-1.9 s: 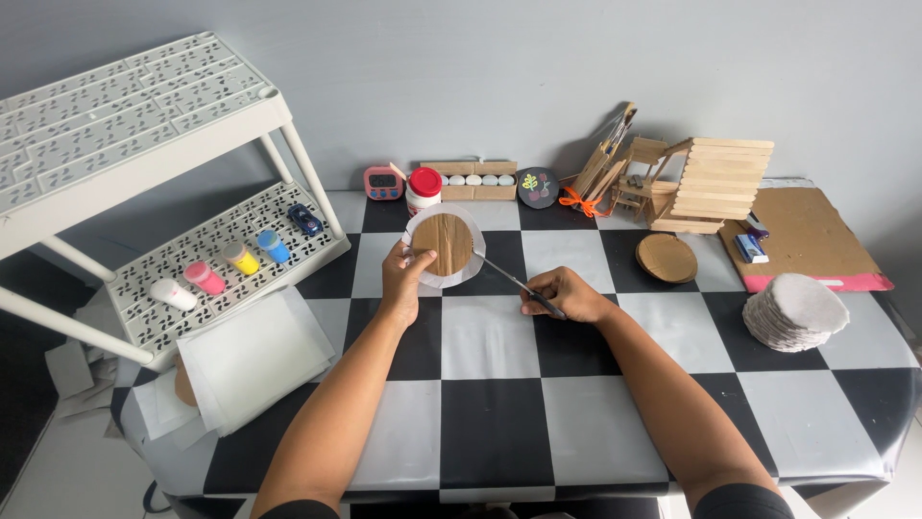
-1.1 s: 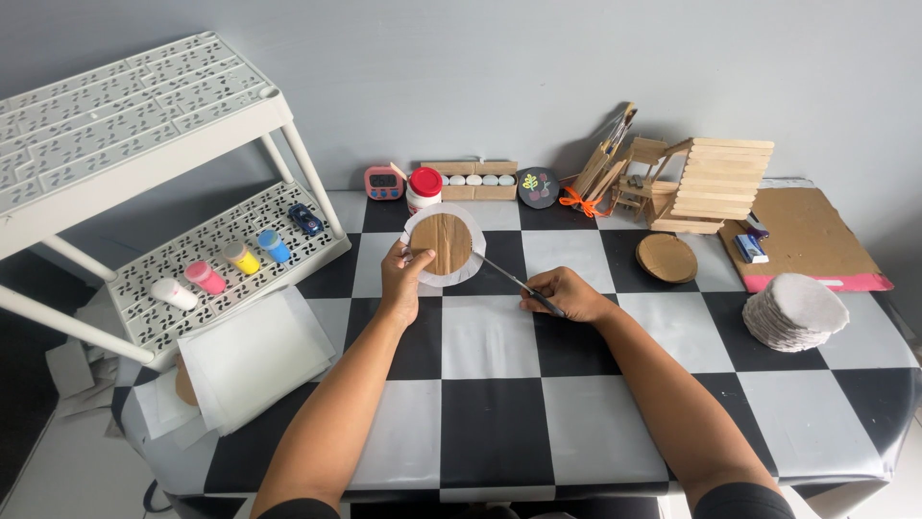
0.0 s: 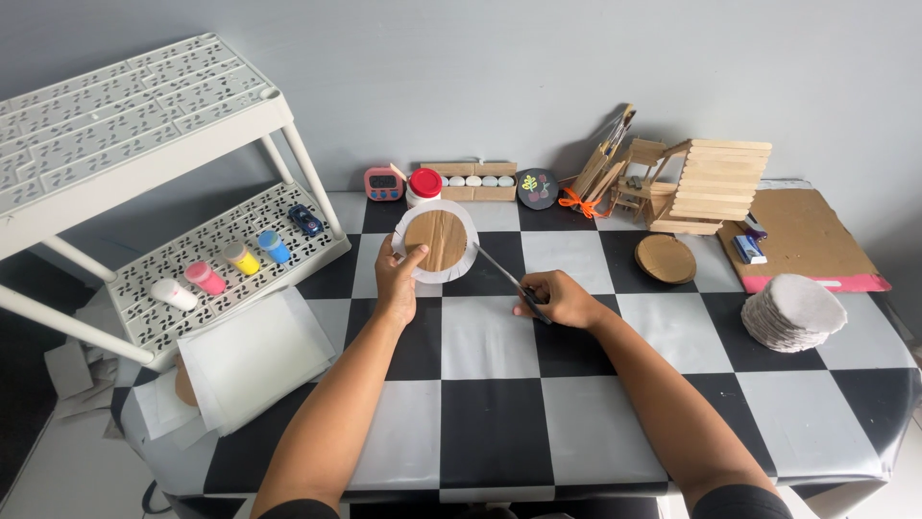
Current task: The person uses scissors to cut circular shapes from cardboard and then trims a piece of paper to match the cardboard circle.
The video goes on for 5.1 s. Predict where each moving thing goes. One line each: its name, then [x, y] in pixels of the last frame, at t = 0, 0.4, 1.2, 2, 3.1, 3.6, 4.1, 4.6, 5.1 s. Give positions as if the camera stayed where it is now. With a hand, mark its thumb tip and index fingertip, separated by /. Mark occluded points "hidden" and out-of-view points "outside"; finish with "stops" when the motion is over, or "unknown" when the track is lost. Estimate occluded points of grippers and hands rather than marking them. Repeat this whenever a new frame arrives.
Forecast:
cardboard disc with white paper backing: [435, 241] [434, 241] [441, 245] [435, 242] [440, 248] [438, 246] [490, 284] [494, 277] [438, 241]
black-handled scissors: [519, 285] [521, 286] [521, 288] [522, 284] [520, 287] [522, 285] [529, 262] [530, 261] [522, 287]
left hand: [434, 245]/[411, 229] [432, 243]/[411, 228] [437, 248]/[420, 233] [431, 245]/[412, 229] [437, 248]/[420, 232] [434, 247]/[417, 232] [486, 288]/[475, 261] [494, 281]/[485, 266] [440, 242]/[421, 236]
right hand: [514, 309]/[525, 308] [518, 305]/[527, 307] [519, 306]/[520, 302] [518, 305]/[525, 304] [520, 303]/[521, 302] [520, 302]/[522, 302] [504, 285]/[510, 275] [507, 280]/[515, 277] [516, 310]/[528, 315]

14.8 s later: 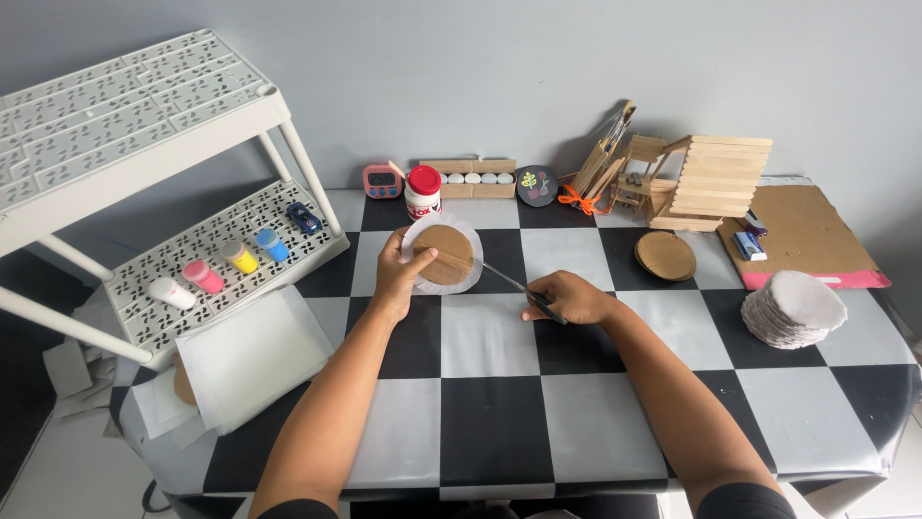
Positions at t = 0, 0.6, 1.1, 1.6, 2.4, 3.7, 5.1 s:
black-handled scissors: [526, 291] [526, 290] [524, 285] [524, 290] [524, 290] [524, 293] [554, 260]
right hand: [520, 317]/[544, 315] [521, 315]/[540, 312] [521, 311]/[535, 309] [518, 314]/[536, 313] [520, 317]/[537, 313] [520, 320]/[540, 316] [549, 292]/[570, 262]

